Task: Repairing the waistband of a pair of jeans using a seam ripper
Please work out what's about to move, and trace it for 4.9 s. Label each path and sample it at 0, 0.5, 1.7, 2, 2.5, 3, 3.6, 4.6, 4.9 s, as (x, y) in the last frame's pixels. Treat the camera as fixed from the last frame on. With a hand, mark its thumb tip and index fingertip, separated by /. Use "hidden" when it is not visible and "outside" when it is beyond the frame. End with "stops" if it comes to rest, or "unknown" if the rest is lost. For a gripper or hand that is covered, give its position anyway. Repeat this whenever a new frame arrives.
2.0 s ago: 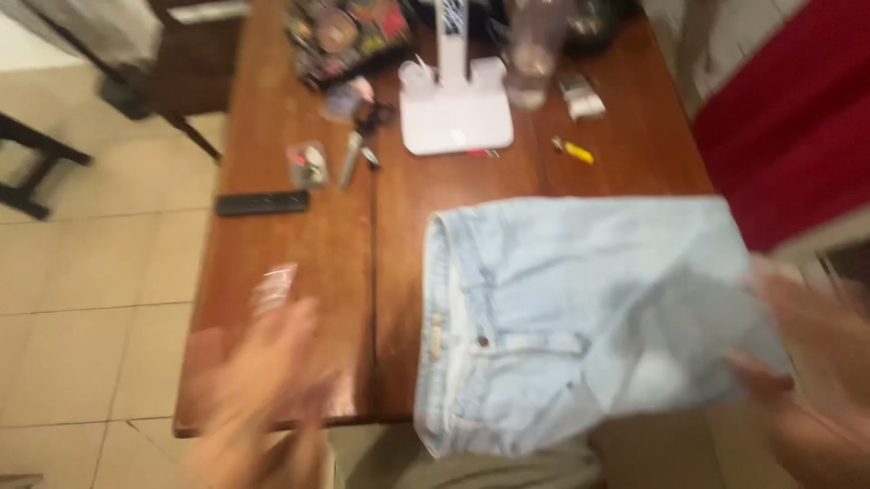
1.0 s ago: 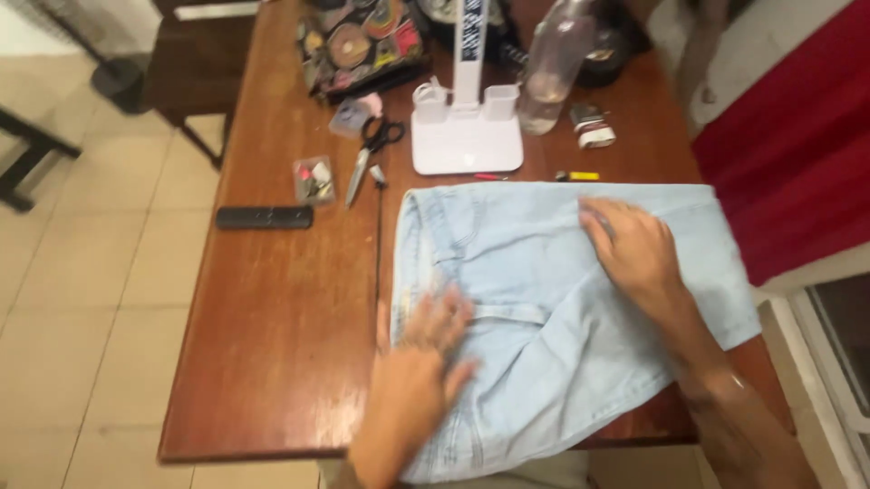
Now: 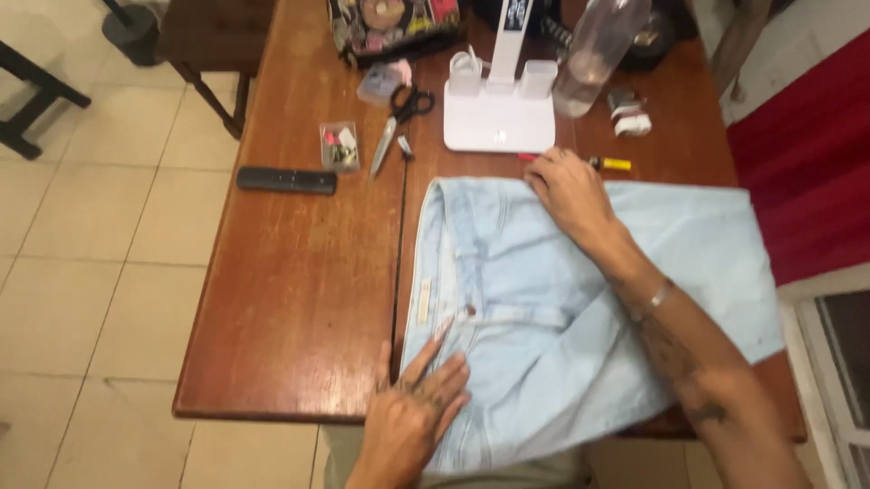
light blue jeans: (585, 312) (582, 322) (587, 309) (582, 322) (600, 317) (605, 329) (595, 322) (581, 312) (581, 314)
red seam ripper: (531, 156) (530, 171) (479, 323) (501, 309) (564, 245) (552, 285) (536, 342) (499, 346) (490, 344)
left hand: (466, 399)/(467, 376) (454, 356)/(449, 326) (458, 338)/(445, 328) (471, 324)/(462, 328) (457, 326)/(468, 314) (481, 315)/(482, 305) (451, 320)/(470, 320) (473, 337)/(479, 332) (468, 333)/(479, 334)
right hand: (527, 183)/(532, 180) (540, 169)/(531, 163) (470, 330)/(479, 314) (481, 313)/(487, 316) (530, 236)/(532, 252) (543, 245)/(546, 255) (516, 344)/(525, 335) (511, 357)/(511, 351) (499, 356)/(501, 351)

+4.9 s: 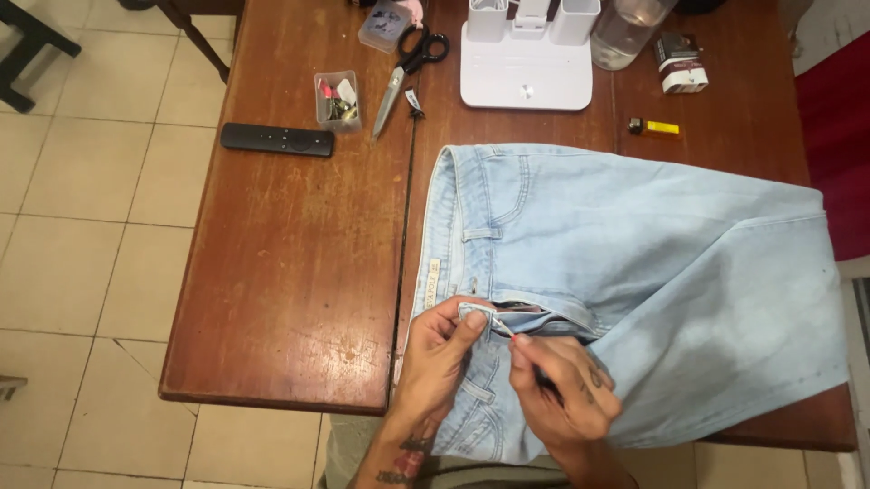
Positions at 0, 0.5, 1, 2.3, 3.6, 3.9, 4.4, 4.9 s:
red seam ripper: (514, 338) (511, 338) (513, 346) (499, 334) (559, 312) (554, 308) (555, 315) (553, 317)
right hand: (521, 347)/(524, 341) (518, 346)/(521, 345) (516, 350)/(520, 351) (495, 347)/(502, 342) (553, 312)/(541, 309) (550, 310)/(537, 308) (549, 315)/(537, 313) (547, 317)/(536, 315)

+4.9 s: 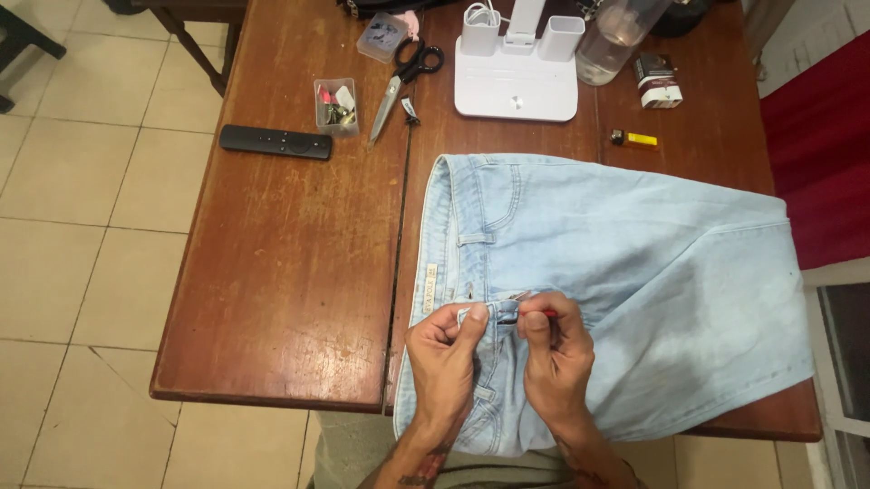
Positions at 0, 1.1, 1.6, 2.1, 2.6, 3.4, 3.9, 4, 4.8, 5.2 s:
red seam ripper: (542, 314) (541, 314) (536, 301) (532, 298) (547, 318) (549, 311) (550, 309) (552, 309) (547, 311) (540, 309)
left hand: (481, 306)/(488, 317) (480, 306)/(489, 316) (481, 305)/(489, 312) (483, 303)/(494, 302) (482, 306)/(493, 300) (486, 306)/(490, 325) (486, 307)/(491, 319) (486, 306)/(492, 318) (486, 308)/(493, 306) (484, 304)/(496, 301)

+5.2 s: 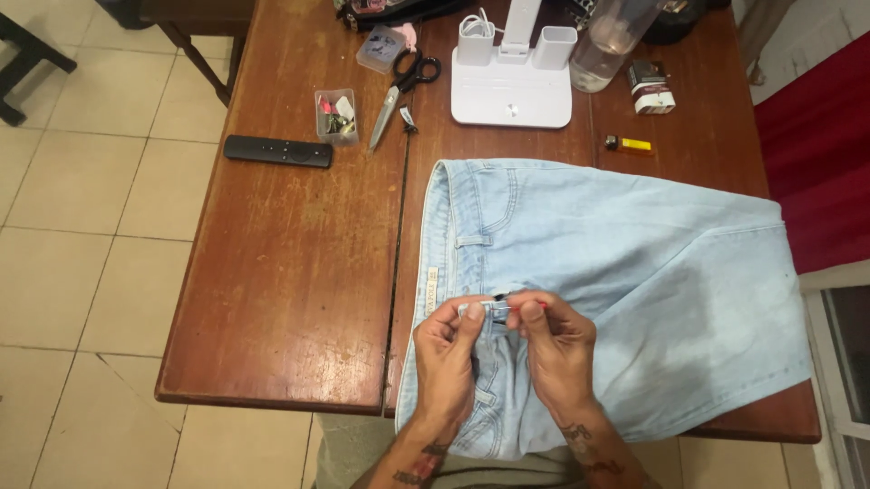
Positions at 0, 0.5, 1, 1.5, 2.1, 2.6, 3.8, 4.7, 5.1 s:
right hand: (526, 304)/(509, 304) (540, 310)/(524, 312) (533, 307)/(520, 308) (527, 311)/(517, 310) (525, 311)/(511, 310) (536, 311)/(522, 312) (525, 307)/(515, 308) stops

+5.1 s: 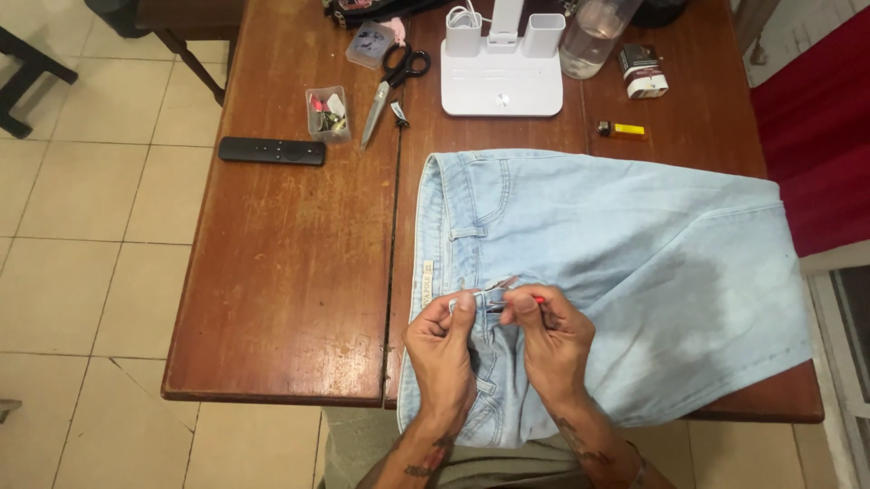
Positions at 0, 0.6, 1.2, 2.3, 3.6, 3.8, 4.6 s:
left hand: (466, 296)/(479, 300) (470, 297)/(480, 300) (476, 296)/(484, 297) (481, 293)/(484, 297) (482, 293)/(486, 295) (490, 296)/(493, 295) (504, 305)/(508, 311)
right hand: (524, 297)/(512, 299) (517, 296)/(506, 298) (510, 286)/(499, 295) (536, 283)/(516, 293) (533, 281)/(514, 292) (527, 282)/(508, 294) (526, 270)/(512, 299)

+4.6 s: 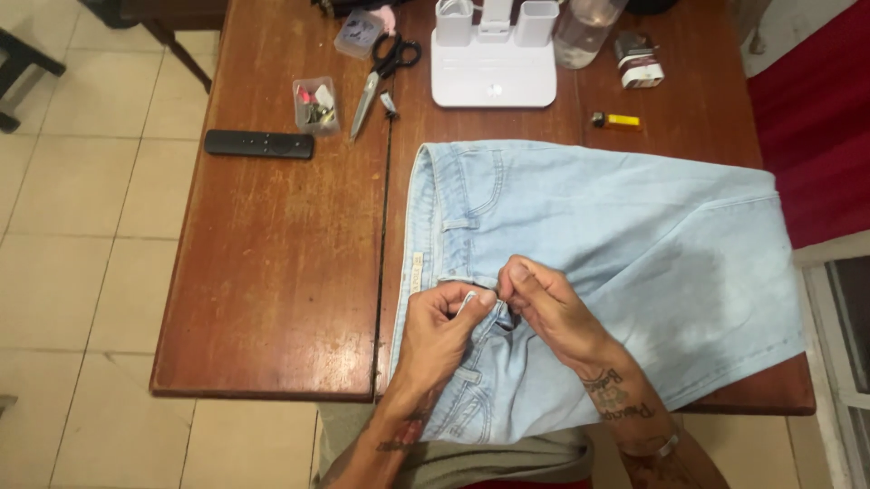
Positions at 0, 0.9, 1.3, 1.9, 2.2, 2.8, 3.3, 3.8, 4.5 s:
red seam ripper: (507, 289) (505, 293) (499, 295) (503, 292) (499, 294) (550, 278) (536, 273) (528, 284) (586, 243)
left hand: (492, 298)/(496, 303) (489, 294)/(492, 305) (489, 290)/(492, 302) (482, 286)/(489, 297) (481, 283)/(488, 293) (467, 279)/(480, 284) (480, 290)/(472, 280) (484, 291)/(487, 288) (483, 287)/(482, 292)
right hand: (514, 262)/(500, 291) (520, 266)/(506, 296) (511, 275)/(498, 310) (518, 268)/(499, 297) (512, 271)/(495, 303) (571, 250)/(539, 268) (501, 288)/(503, 292) (495, 291)/(496, 297) (568, 243)/(539, 228)

